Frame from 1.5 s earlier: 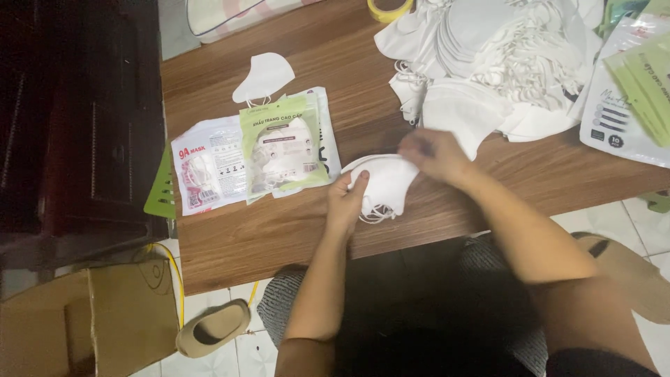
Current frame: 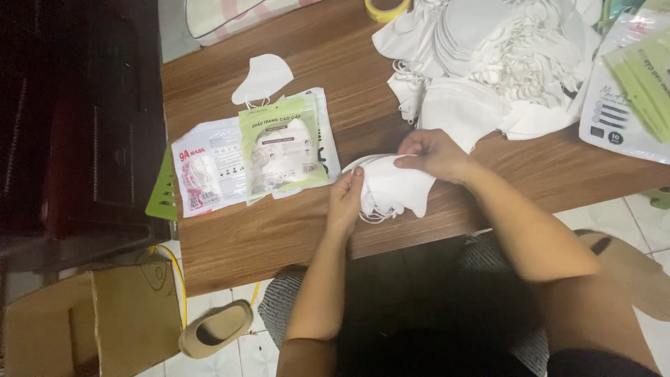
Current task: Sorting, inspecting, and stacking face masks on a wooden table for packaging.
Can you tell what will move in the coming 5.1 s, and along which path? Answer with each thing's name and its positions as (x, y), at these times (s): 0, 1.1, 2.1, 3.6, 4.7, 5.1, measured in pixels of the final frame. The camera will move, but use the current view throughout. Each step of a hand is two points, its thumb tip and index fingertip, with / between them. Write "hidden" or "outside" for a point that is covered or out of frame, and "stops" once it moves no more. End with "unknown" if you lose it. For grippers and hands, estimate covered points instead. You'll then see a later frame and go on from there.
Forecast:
white face mask: (400, 184) (383, 181) hidden hidden hidden hidden
white face mask: (461, 111) (446, 121) (390, 186) (381, 180) hidden hidden
white face mask: hidden hidden (459, 114) (434, 127) (393, 188) (386, 183)
right hand: (398, 165)/(401, 157) (477, 115)/(470, 102) (389, 167)/(391, 161) (442, 123)/(452, 104) (391, 184)/(387, 161) (406, 149)/(409, 138)

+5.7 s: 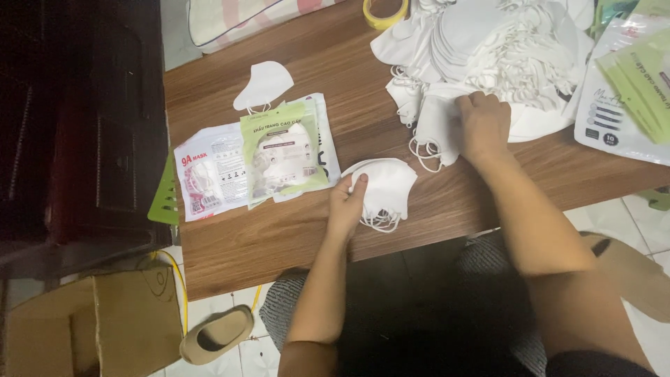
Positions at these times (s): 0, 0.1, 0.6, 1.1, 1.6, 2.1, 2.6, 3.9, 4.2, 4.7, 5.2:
white face mask: (442, 124) (442, 123) (426, 134) (395, 190) (389, 190) (390, 188) (385, 186) hidden hidden hidden hidden
white face mask: hidden hidden hidden (459, 115) (459, 115) (442, 122) (433, 120) (384, 182) (381, 177) hidden hidden
white face mask: hidden hidden hidden hidden hidden hidden hidden (442, 119) (436, 126) (399, 183) (394, 185)
right hand: (467, 121)/(458, 104) (467, 118)/(458, 103) (443, 114)/(445, 103) (393, 169)/(393, 163) (398, 161)/(400, 153) (466, 120)/(460, 101) (448, 108)/(451, 102) (470, 112)/(465, 109) (460, 112)/(461, 107) (404, 159)/(403, 152) (394, 164)/(392, 157)

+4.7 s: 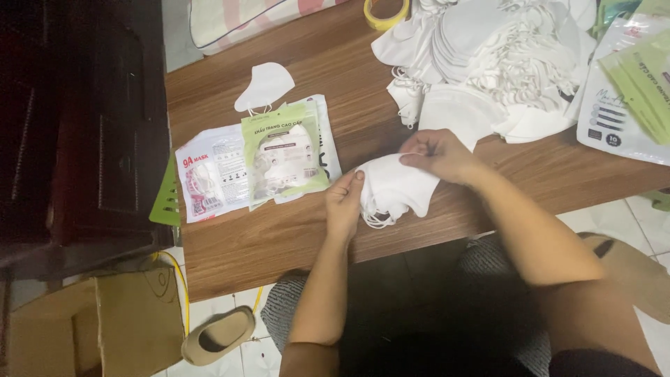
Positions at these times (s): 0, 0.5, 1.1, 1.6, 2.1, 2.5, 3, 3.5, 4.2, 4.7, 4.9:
stack of white face masks: (380, 197) (384, 196) (383, 193) (383, 192) (382, 193) (384, 192) (384, 192) (386, 190) (388, 192) (389, 186) (387, 180)
white face mask: (400, 185) (395, 188) (389, 183) (384, 182) hidden hidden hidden hidden hidden hidden hidden
white face mask: (461, 113) (461, 113) (442, 123) (426, 134) (393, 185) (390, 185) (387, 183) (389, 183) hidden hidden hidden
white face mask: hidden hidden hidden hidden (461, 116) (461, 116) (445, 122) (445, 123) (394, 181) (394, 180) (383, 159)
left hand: (359, 174)/(364, 170) (363, 177)/(368, 175) (353, 175)/(360, 172) (351, 175)/(357, 173) (353, 174)/(359, 170) (363, 176)/(364, 171) (360, 175)/(362, 171) (360, 175)/(364, 170) (357, 173)/(360, 167) (371, 165)/(363, 155) (351, 151)/(353, 134)
right hand: (405, 162)/(404, 154) (395, 167)/(393, 160) (469, 120)/(464, 105) (442, 118)/(447, 108) (395, 163)/(399, 161) (393, 164)/(395, 159) (474, 116)/(466, 101) (471, 108)/(469, 102) (404, 157)/(405, 152) (398, 159)/(399, 155) (447, 109)/(446, 101)

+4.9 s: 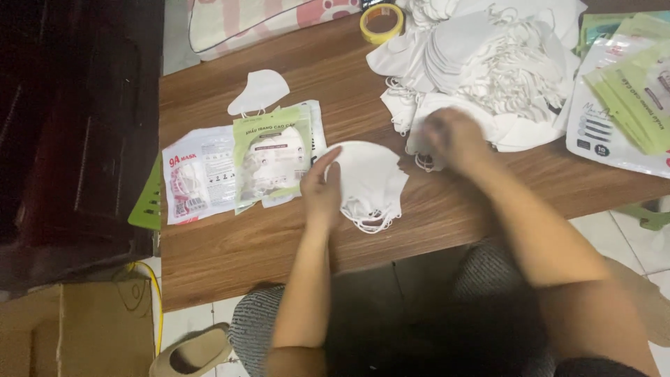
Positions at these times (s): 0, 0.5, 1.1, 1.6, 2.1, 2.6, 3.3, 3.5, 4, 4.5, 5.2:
stack of white face masks: (372, 195) (380, 189) (371, 188) (373, 187) (377, 187) (380, 197) (386, 195) (388, 193) (388, 189) (386, 187) (379, 191)
white face mask: (366, 173) (385, 174) (374, 178) (377, 177) (380, 175) hidden hidden hidden hidden hidden hidden
white face mask: (431, 120) (431, 127) (432, 128) (424, 136) (427, 125) (393, 189) (389, 193) (389, 190) (385, 185) (381, 180) hidden
white face mask: hidden hidden hidden hidden hidden (441, 126) (429, 136) (428, 133) (429, 137) (427, 140) (402, 167)
left hand: (336, 166)/(339, 149) (366, 176)/(361, 159) (352, 177)/(350, 165) (354, 172)/(354, 163) (360, 167)/(362, 161) (374, 170)/(372, 170) (368, 174)/(367, 175) (366, 172)/(367, 172) (372, 167)/(372, 168) (363, 164)/(367, 161) (357, 163)/(363, 159)
right hand: (430, 130)/(429, 122) (464, 117)/(459, 108) (460, 119)/(451, 107) (454, 130)/(445, 123) (456, 110)/(457, 99) (400, 171)/(396, 167) (451, 140)/(454, 115) (452, 137)/(456, 116) (458, 116)/(456, 110) (441, 147)/(446, 124) (420, 147)/(417, 142)

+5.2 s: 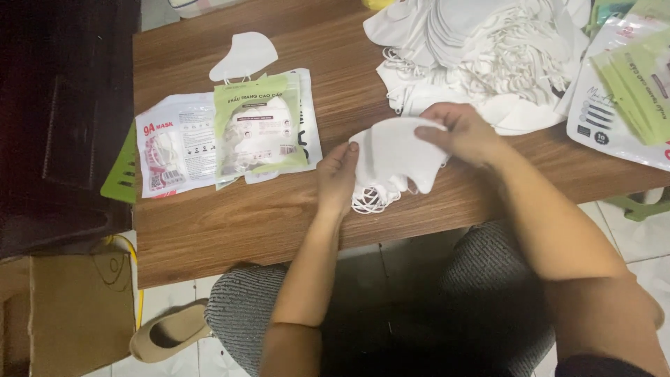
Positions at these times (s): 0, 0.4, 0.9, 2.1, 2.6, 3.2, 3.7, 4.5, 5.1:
white face mask: (401, 153) (396, 163) (364, 142) hidden hidden hidden hidden hidden hidden
white face mask: hidden (444, 105) (432, 122) (390, 161) (374, 148) (376, 151) (375, 156) hidden hidden
white face mask: hidden hidden hidden (432, 105) (432, 105) (431, 120) (431, 107) (380, 159) (382, 162)
left hand: (353, 147)/(358, 143) (363, 150)/(367, 146) (321, 139)/(328, 135) (352, 145)/(357, 142) (343, 145)/(342, 135) (351, 154)/(347, 133) (348, 146)/(350, 138) (348, 146)/(350, 147) (351, 148)/(353, 149)
right hand: (421, 132)/(418, 127) (404, 142)/(403, 138) (455, 127)/(459, 100) (405, 150)/(403, 146) (424, 116)/(421, 113) (454, 128)/(458, 112) (457, 89)/(459, 82) (445, 116)/(448, 93) (438, 127)/(445, 115)

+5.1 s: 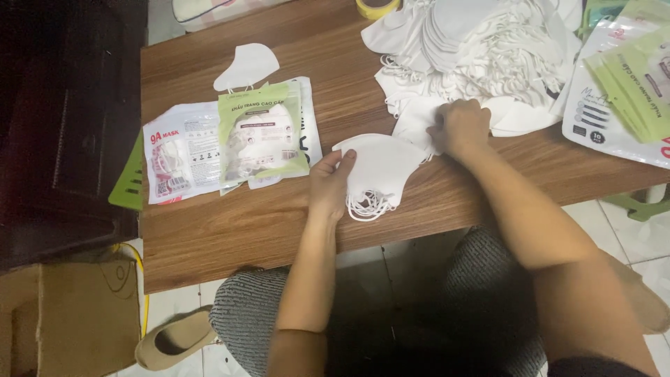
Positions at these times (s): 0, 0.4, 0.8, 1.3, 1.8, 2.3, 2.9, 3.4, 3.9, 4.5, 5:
white face mask: (420, 124) (430, 110) (397, 160) (382, 169) (381, 167) (363, 152) (368, 157) (369, 160) hidden hidden hidden
white face mask: hidden hidden hidden (432, 111) (421, 121) (421, 125) (419, 126) (424, 109) (381, 164) (369, 159) (372, 163)
left hand: (350, 153)/(352, 154) (347, 151)/(349, 151) (349, 151)/(352, 151) (354, 153)/(357, 154) (352, 152)/(354, 151) (328, 145)/(337, 143) (331, 147)/(338, 145) (334, 147)/(342, 146) (347, 150)/(352, 149) (337, 152)/(320, 128) (346, 157)/(348, 144)
right hand: (436, 131)/(443, 119) (447, 102)/(454, 83) (407, 143)/(402, 120) (389, 158)/(384, 138) (442, 124)/(442, 101) (450, 121)/(442, 108) (441, 116)/(435, 110) (449, 92)/(449, 88) (397, 145)/(392, 143) (437, 124)/(439, 100) (445, 92)/(447, 85)

